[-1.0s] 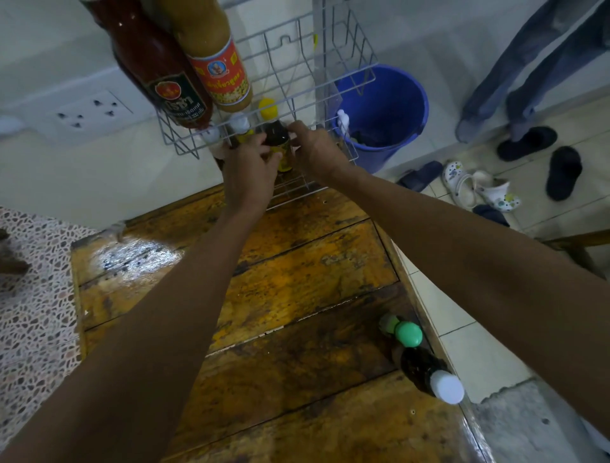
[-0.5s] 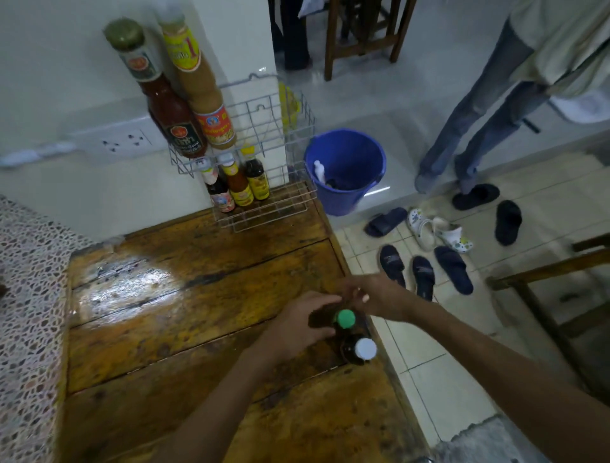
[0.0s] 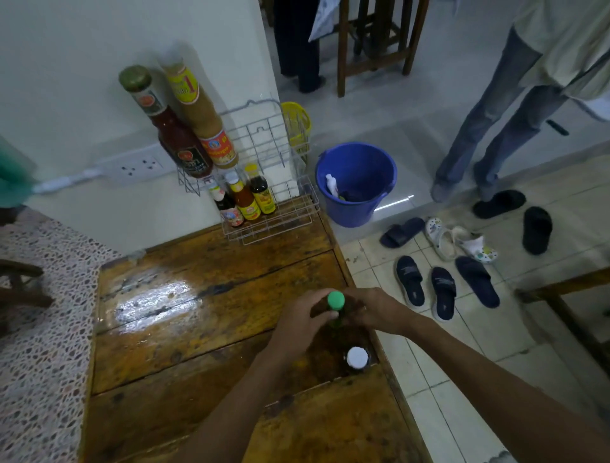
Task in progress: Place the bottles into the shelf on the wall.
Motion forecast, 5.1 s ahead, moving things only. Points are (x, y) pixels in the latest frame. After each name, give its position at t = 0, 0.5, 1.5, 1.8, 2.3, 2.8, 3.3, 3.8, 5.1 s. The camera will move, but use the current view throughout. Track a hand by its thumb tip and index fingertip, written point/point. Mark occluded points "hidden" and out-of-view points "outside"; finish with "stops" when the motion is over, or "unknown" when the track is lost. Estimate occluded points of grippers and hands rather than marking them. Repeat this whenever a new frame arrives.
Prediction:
small green-capped bottle: (335, 311) (283, 194) (279, 190) stops
dark bottle with white cap: (355, 359) (355, 359) (355, 359) (355, 359) (355, 359) (355, 359) (355, 359) (350, 335) (295, 179)
left hand: (334, 305)/(333, 283) (290, 193)/(279, 175) (280, 193)/(264, 178) (282, 194)/(265, 178) (287, 203)/(269, 181) (287, 211)/(274, 192) (344, 373)/(346, 327) (352, 346)/(352, 310) (299, 183)/(287, 171)
right hand: (342, 316)/(330, 293) (291, 199)/(287, 182) (282, 196)/(285, 184) (282, 195)/(283, 184) (287, 198)/(287, 188) (292, 202)/(289, 184) (363, 333)/(351, 306) (344, 345)/(342, 316) (302, 189)/(306, 188)

